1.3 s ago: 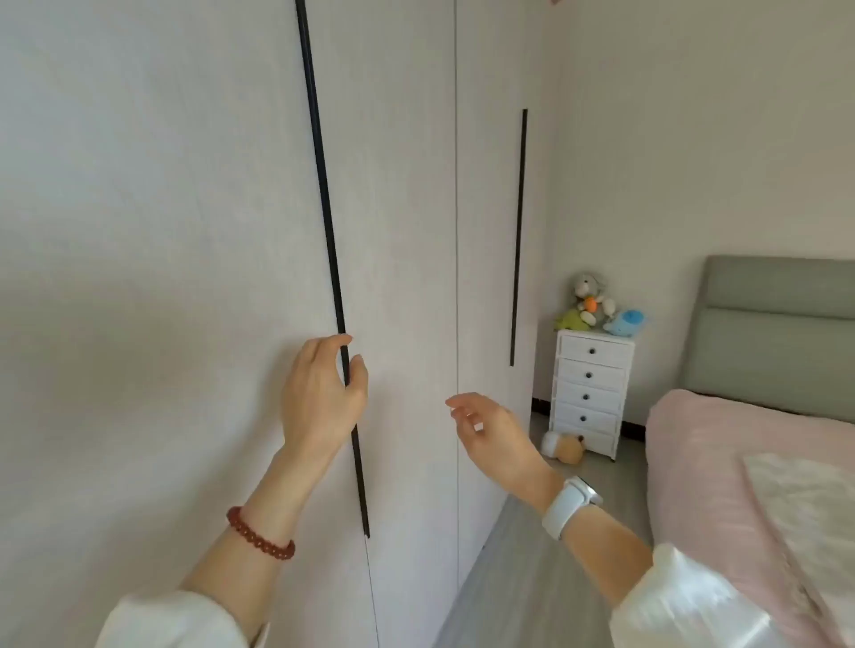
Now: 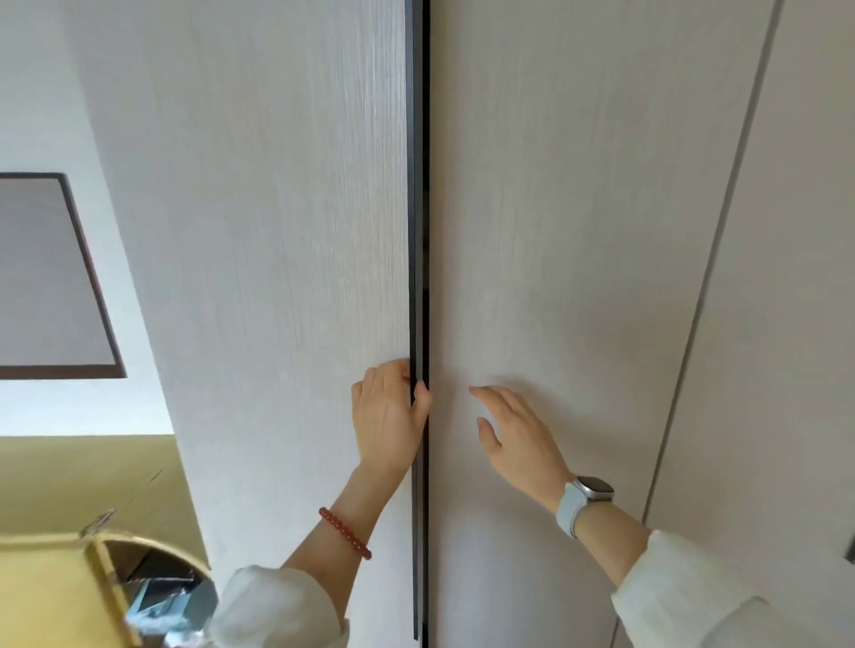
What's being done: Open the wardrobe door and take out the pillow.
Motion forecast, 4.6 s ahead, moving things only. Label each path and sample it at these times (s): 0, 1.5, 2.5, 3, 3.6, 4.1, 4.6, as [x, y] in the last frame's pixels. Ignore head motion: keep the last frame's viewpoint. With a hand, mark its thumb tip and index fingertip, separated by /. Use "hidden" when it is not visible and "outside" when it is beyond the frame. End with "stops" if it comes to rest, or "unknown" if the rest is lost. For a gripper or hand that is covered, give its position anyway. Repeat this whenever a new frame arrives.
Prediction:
wardrobe door with long black handle: [267, 294] outside stops
plain wood-grain wardrobe door: [568, 294] [568, 294] [566, 350] [738, 371] outside outside outside
cartoon-print pillow with pink back: hidden [341, 222] [341, 222] [341, 222] [341, 222] [341, 222] [380, 208]
left hand: [415, 391]/[411, 383] [231, 531]/[235, 493] [472, 427]/[484, 371] [693, 503]/[780, 472] outside [688, 368]/[718, 337] [381, 229]/[379, 195]
right hand: [483, 416]/[471, 384] [339, 496]/[322, 475] [521, 461]/[521, 416] [734, 590]/[770, 534] outside [813, 448]/[803, 394] [464, 246]/[461, 217]

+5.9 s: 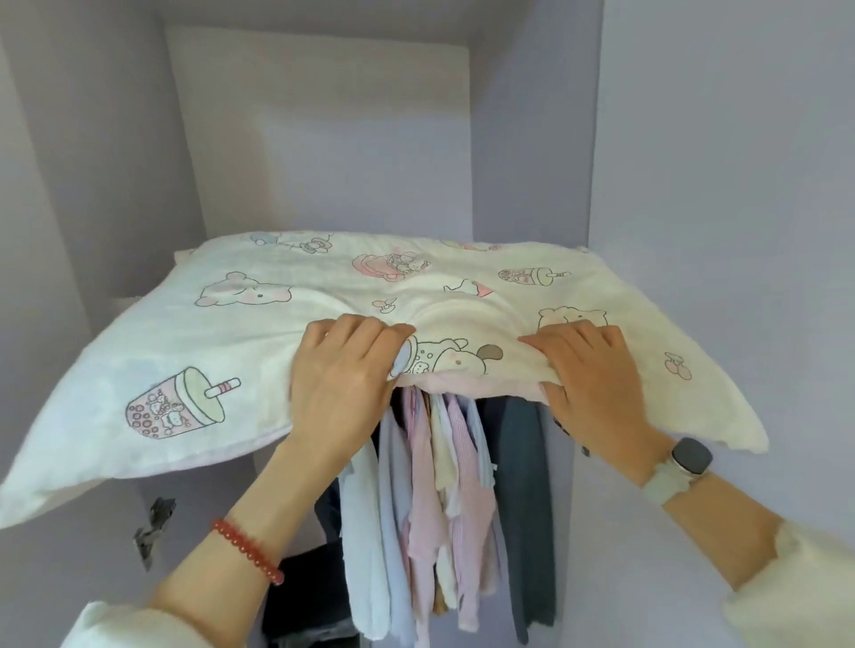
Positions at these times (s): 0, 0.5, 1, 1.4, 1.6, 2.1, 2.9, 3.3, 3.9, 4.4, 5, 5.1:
wardrobe door with long black handle: [27, 294] [27, 294] [27, 294] [27, 294] [27, 294] [27, 294] outside [218, 526] [274, 426] [269, 414] [264, 389] [266, 399]
plain wood-grain wardrobe door: [728, 254] [728, 254] [706, 302] [545, 330] [501, 345] [488, 436] stops
cartoon-print pillow with pink back: [394, 327] [646, 634] outside outside outside outside outside outside outside outside outside outside
left hand: [374, 358]/[395, 327] [526, 472]/[519, 478] [591, 523]/[583, 526] [482, 587]/[477, 595] [438, 631]/[425, 641] outside outside outside/[305, 626] [380, 530]/[379, 472] [375, 526]/[376, 463] [372, 498]/[398, 459] [385, 521]/[399, 477]
right hand: [545, 368]/[524, 338] [759, 442]/[746, 399] [807, 459]/outside [512, 491]/[510, 420] [441, 525]/[437, 497] outside outside outside outside [490, 645]/[477, 647] [481, 630]/[469, 634] [480, 625]/[467, 626]

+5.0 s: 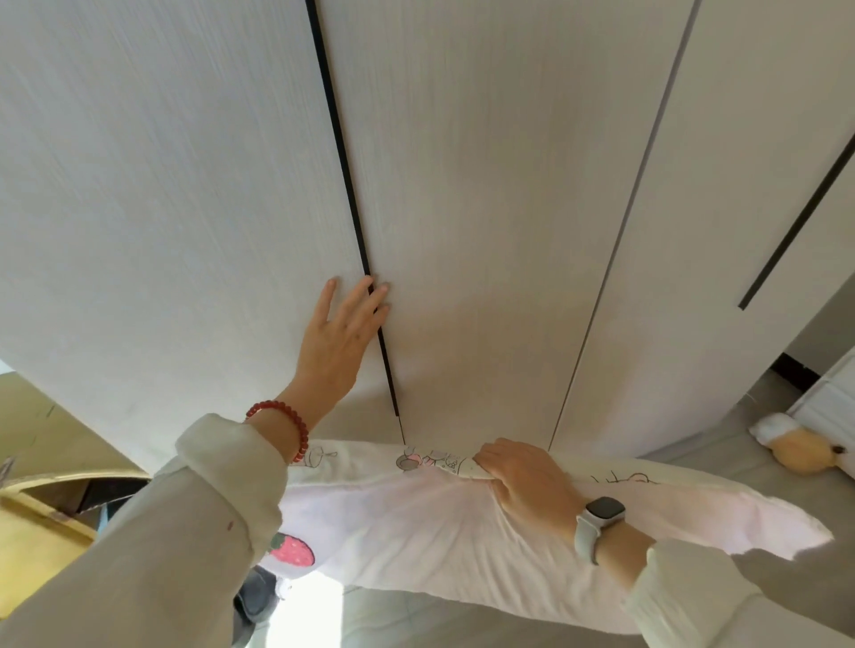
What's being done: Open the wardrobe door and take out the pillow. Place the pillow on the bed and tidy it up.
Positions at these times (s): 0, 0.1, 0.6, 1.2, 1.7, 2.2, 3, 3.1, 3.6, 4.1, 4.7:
wardrobe door with long black handle: [174, 214] [181, 228] [241, 292] [241, 292] hidden hidden hidden hidden hidden hidden hidden
cartoon-print pillow with pink back: [474, 528] [465, 523] [429, 553] outside hidden hidden hidden hidden hidden hidden hidden
left hand: [356, 344]/[384, 299] [374, 368]/[387, 320] [409, 494]/[416, 490] outside unknown
right hand: [489, 467]/[476, 470] [489, 463]/[474, 463] [482, 546]/[469, 518] unknown

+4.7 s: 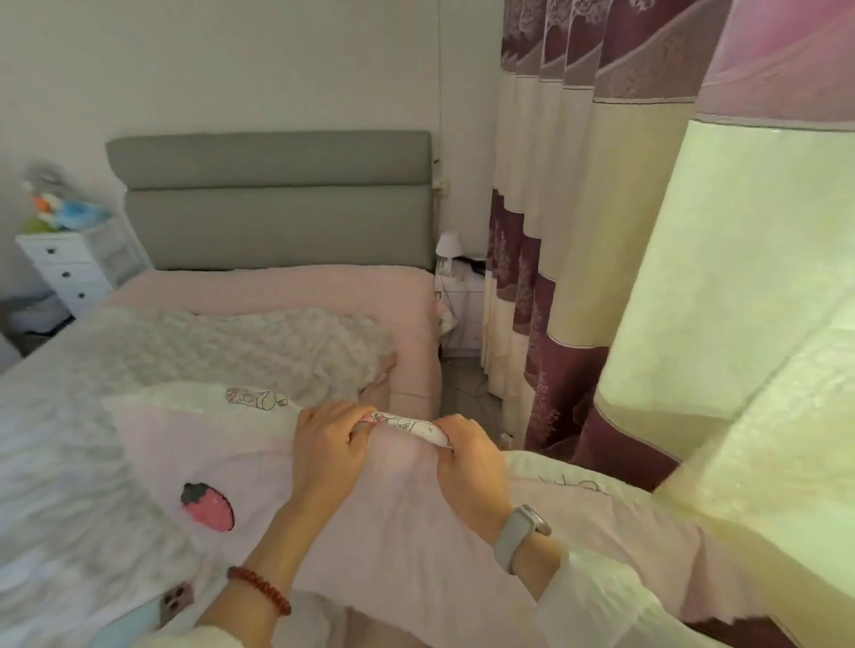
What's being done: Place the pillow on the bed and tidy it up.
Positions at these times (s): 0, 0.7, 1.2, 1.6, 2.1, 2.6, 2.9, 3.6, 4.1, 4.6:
cartoon-print pillow with pink back: [407, 521] [392, 279] [391, 242] [358, 186] [352, 243] [348, 270] [338, 260] stops
left hand: [362, 424]/[371, 417] [363, 235]/[367, 235] [361, 206]/[365, 204] [330, 179]/[332, 176] [335, 258]/[326, 264] [326, 273]/[319, 293] [315, 265]/[308, 276] [332, 271]/[318, 273] [339, 280]/[323, 285] [357, 273]/[342, 277]
right hand: [448, 441]/[432, 429] [401, 244]/[398, 240] [401, 213]/[405, 215] [371, 187]/[366, 183] [367, 240]/[363, 244] [347, 253]/[350, 249] [341, 246]/[343, 248] [354, 252]/[360, 253] [361, 255]/[359, 249] [364, 260]/[357, 258]

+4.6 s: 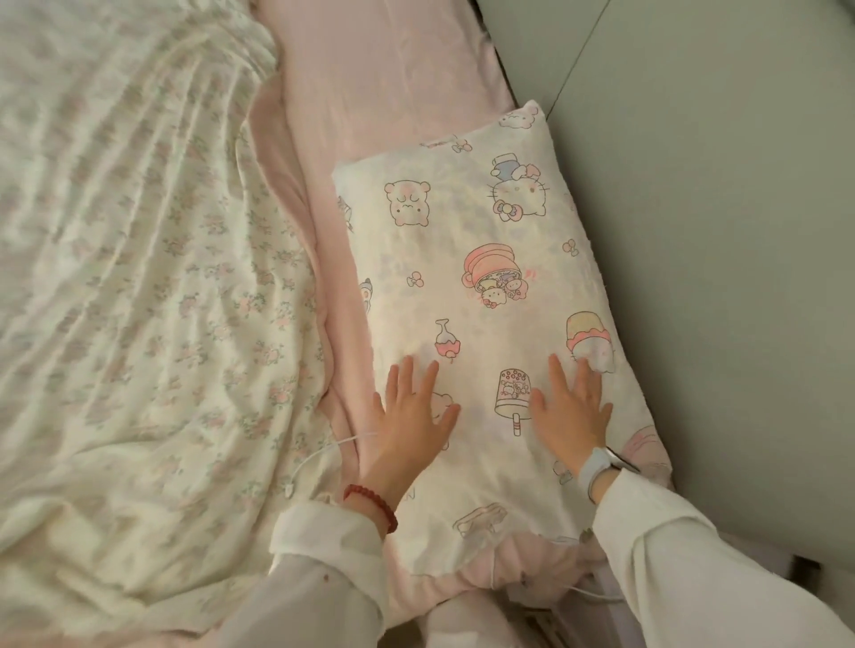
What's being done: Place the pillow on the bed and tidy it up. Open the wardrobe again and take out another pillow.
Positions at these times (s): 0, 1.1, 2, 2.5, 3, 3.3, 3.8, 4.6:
left hand: [455, 401]/[432, 359] outside unknown
right hand: [537, 388]/[552, 353] outside unknown

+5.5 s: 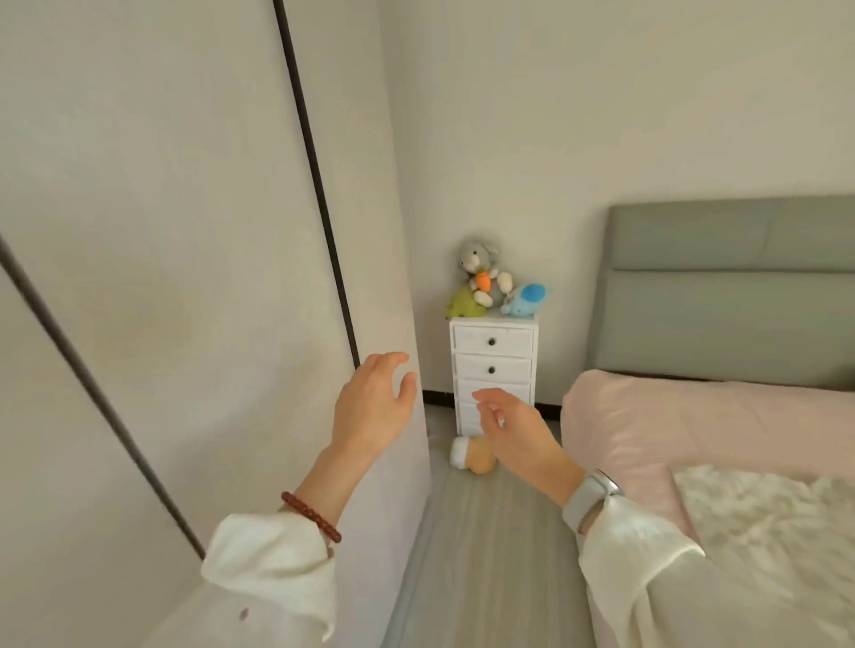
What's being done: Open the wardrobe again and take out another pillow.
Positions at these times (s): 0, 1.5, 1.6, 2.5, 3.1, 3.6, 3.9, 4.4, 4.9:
wardrobe door with shorter black handle: [361, 240] [283, 11] [320, 45] [326, 154] [288, 94] [288, 94] hidden hidden hidden
plain wood-grain wardrobe door: [398, 254] [398, 254] [398, 254] [398, 254] [398, 254] [394, 113] [447, 133] [508, 127] [505, 113]
left hand: [406, 366]/[404, 347] [349, 89]/[344, 74] [371, 80]/[364, 62] [496, 166]/[545, 45] [339, 185]/[320, 158] [334, 182]/[308, 147] [398, 180]/[384, 137] [493, 167]/[507, 124] [510, 164]/[517, 139]
right hand: [483, 404]/[470, 392] [360, 119]/[343, 98] [388, 136]/[370, 125] [422, 225]/[407, 198] [368, 192]/[353, 182] [376, 204]/[360, 186] [428, 204]/[413, 184] [509, 184]/[507, 160] [544, 165]/[547, 140]

